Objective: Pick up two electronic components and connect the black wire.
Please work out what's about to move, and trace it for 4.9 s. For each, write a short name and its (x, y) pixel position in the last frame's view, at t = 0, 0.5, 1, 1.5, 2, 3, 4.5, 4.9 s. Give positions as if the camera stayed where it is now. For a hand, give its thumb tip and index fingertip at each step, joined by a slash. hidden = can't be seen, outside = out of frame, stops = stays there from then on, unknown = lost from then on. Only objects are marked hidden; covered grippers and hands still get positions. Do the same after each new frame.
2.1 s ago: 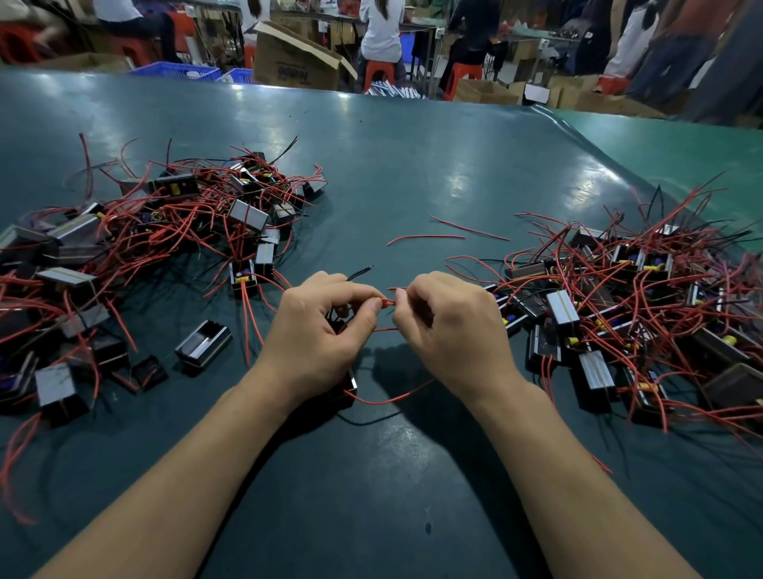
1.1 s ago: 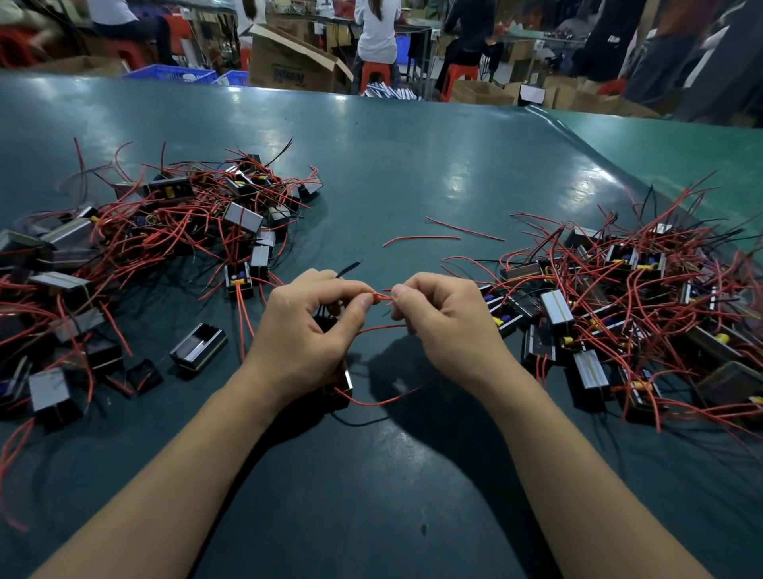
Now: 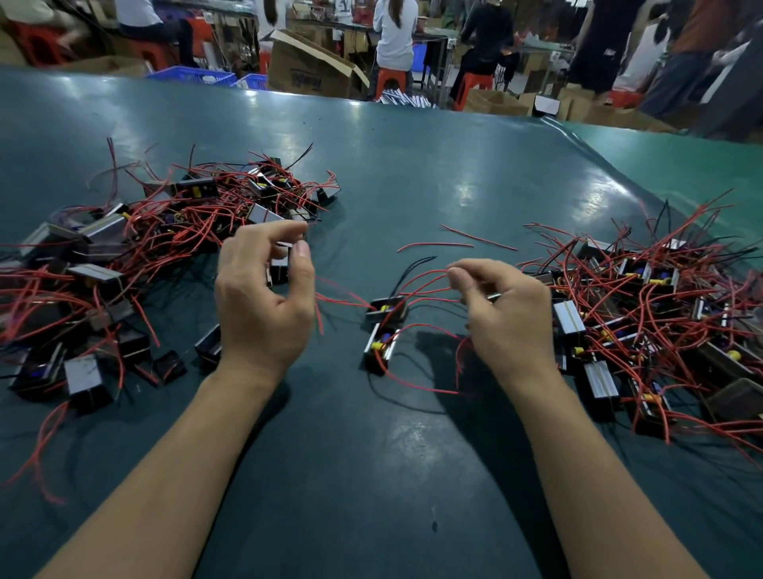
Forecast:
black module with yellow part and wires: hidden hidden hidden hidden (374, 285) (451, 299) (439, 325) (397, 370)
black and silver module with wires: (294, 256) (294, 256) (294, 256) (294, 256) (294, 256) (322, 289) (314, 324) (309, 323)
left hand: (296, 242)/(302, 229) (293, 264)/(298, 249) (303, 294)/(285, 279) (302, 294)/(287, 282) (352, 306)/(354, 286) (330, 301)/(320, 264) (328, 298)/(328, 283) (331, 298)/(328, 288)
right hand: (451, 269)/(449, 266) (351, 335)/(366, 297) (515, 278)/(561, 265) (386, 315)/(401, 300) (376, 319)/(403, 260) (434, 288)/(444, 302) (474, 295)/(479, 289) (399, 318)/(405, 310)

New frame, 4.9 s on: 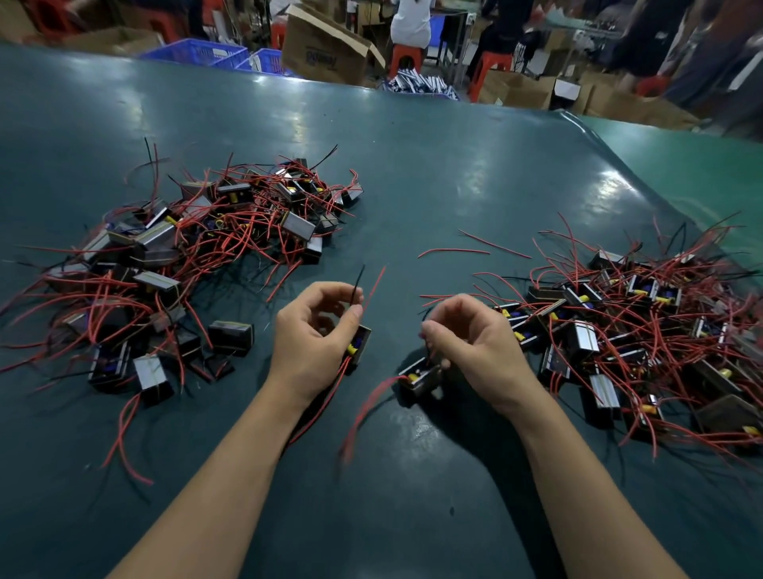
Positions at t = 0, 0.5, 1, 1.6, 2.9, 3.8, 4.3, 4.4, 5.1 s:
black module with yellow part and wires: (420, 377) (403, 366) (402, 378) (385, 380) (374, 380) (374, 381) (375, 384) (374, 384) (378, 379)
black and silver module with wires: (355, 345) (367, 352) (377, 364) hidden hidden hidden hidden hidden hidden
left hand: (361, 308)/(360, 301) (376, 313)/(377, 306) (384, 323)/(387, 309) (399, 327)/(407, 314) (395, 324)/(400, 321) (393, 328)/(398, 325) (395, 332)/(402, 326) (393, 330)/(399, 326) (392, 321)/(398, 320)
right hand: (422, 328)/(429, 322) (412, 326)/(417, 292) (397, 318)/(395, 303) (407, 311)/(407, 309) (415, 328)/(415, 335) (417, 317)/(419, 319) (416, 315)/(402, 329) (416, 317)/(414, 324) (405, 319)/(404, 320)

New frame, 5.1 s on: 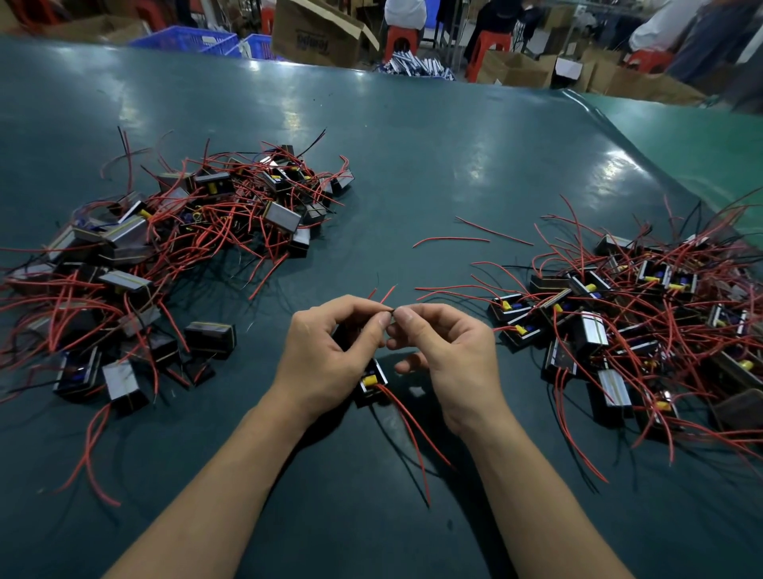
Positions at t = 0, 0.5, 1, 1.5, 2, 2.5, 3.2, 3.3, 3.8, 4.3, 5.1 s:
left hand: (384, 316)/(391, 316) (381, 318)/(385, 320) (380, 336)/(387, 334) (373, 325)/(382, 327) (375, 331)/(381, 332) (380, 330)/(387, 324) (377, 327)/(384, 324) (376, 325)/(385, 322) (378, 325)/(387, 321) (386, 321)/(390, 322) (379, 321)/(380, 331)
right hand: (398, 314)/(396, 315) (402, 312)/(401, 305) (394, 327)/(399, 341) (394, 327)/(408, 321) (401, 330)/(401, 329) (410, 319)/(415, 325) (408, 321)/(406, 320) (408, 325)/(402, 312) (401, 328)/(397, 305) (399, 312)/(391, 312) (397, 323)/(399, 324)

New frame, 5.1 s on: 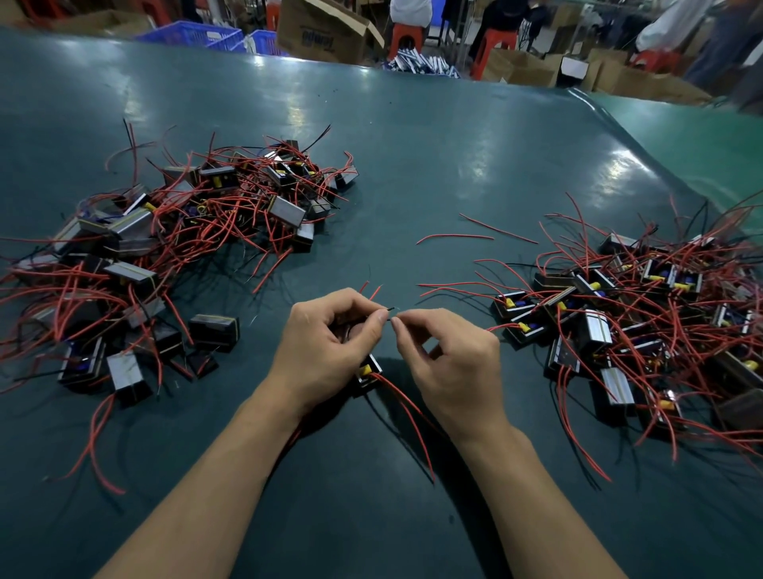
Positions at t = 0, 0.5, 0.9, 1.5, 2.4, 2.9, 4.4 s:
left hand: (383, 317)/(384, 326) (388, 328)/(390, 327) (384, 326)/(390, 327) (385, 330)/(388, 329) (375, 300)/(385, 290) (380, 307)/(389, 298) (382, 310)/(393, 304)
right hand: (401, 318)/(403, 320) (401, 320)/(400, 338) (396, 320)/(406, 337) (398, 327)/(403, 332) (431, 290)/(413, 321) (396, 297)/(393, 285) (404, 299)/(410, 310)

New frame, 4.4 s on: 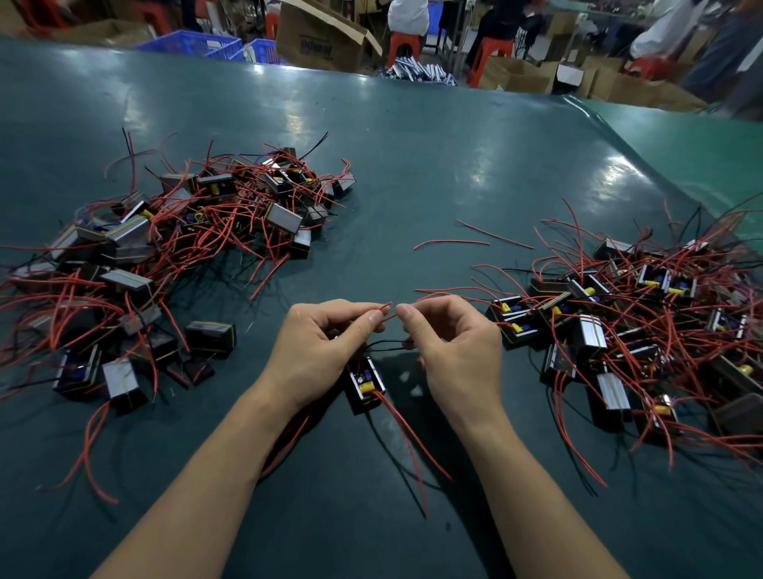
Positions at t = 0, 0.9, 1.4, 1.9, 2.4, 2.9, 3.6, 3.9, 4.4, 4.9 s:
black module with yellow part and wires: (364, 383) (359, 394) (357, 399) (350, 409) (358, 406) (363, 398) (361, 406) (363, 406) (367, 403) (360, 386)
left hand: (379, 316)/(389, 310) (381, 325)/(388, 321) (382, 332)/(389, 326) (379, 338)/(388, 333) (382, 331)/(390, 328) (380, 323)/(386, 321) (386, 330)/(393, 325) (394, 330)/(398, 326) (390, 333)/(397, 327) (307, 259)/(337, 268)
right hand: (400, 306)/(406, 316) (399, 316)/(400, 318) (402, 320)/(403, 321) (394, 322)/(395, 328) (401, 313)/(410, 330) (409, 327)/(403, 304) (406, 315)/(406, 345) (412, 326)/(410, 335) (403, 315)/(415, 343) (435, 294)/(428, 289)

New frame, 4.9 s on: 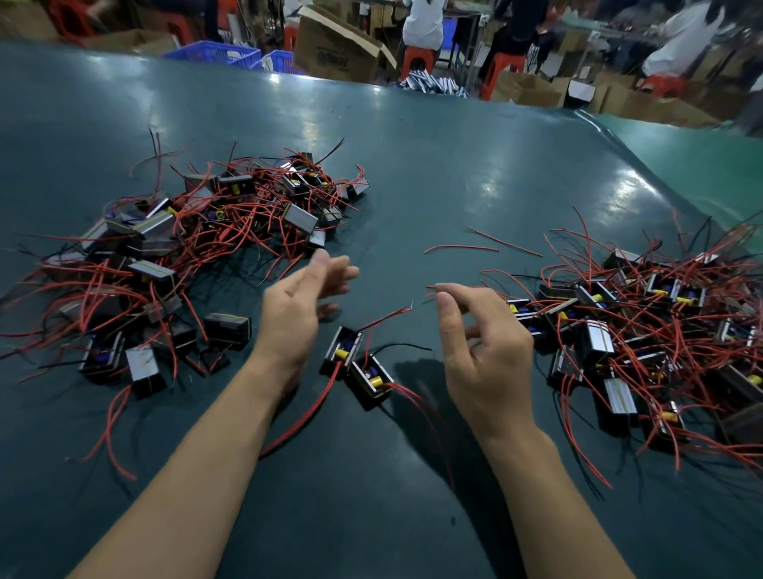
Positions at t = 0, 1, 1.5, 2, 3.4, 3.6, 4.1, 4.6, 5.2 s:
silver-sided module with wires: (300, 218) (300, 218) (300, 218) hidden (413, 314) (438, 300) (433, 319) (417, 341) (430, 359)
small black and silver module: (316, 240) (316, 240) (316, 240) (316, 240) (361, 318) (338, 288) (366, 336) (373, 335) (382, 343)
left hand: (322, 256)/(351, 266) (331, 280)/(342, 292) (357, 308)/(352, 310) (284, 242)/(293, 215) (381, 323)/(381, 304) (356, 282)/(342, 253) (372, 300)/(363, 313) (374, 293)/(368, 291) (390, 311)/(392, 314)
right hand: (445, 293)/(439, 289) (559, 255)/(563, 246) (402, 277)/(410, 292) (408, 300)/(414, 324) (393, 306)/(405, 285) (451, 282)/(445, 271) (427, 293)/(431, 282) (416, 306)/(425, 283) (400, 308)/(401, 299)

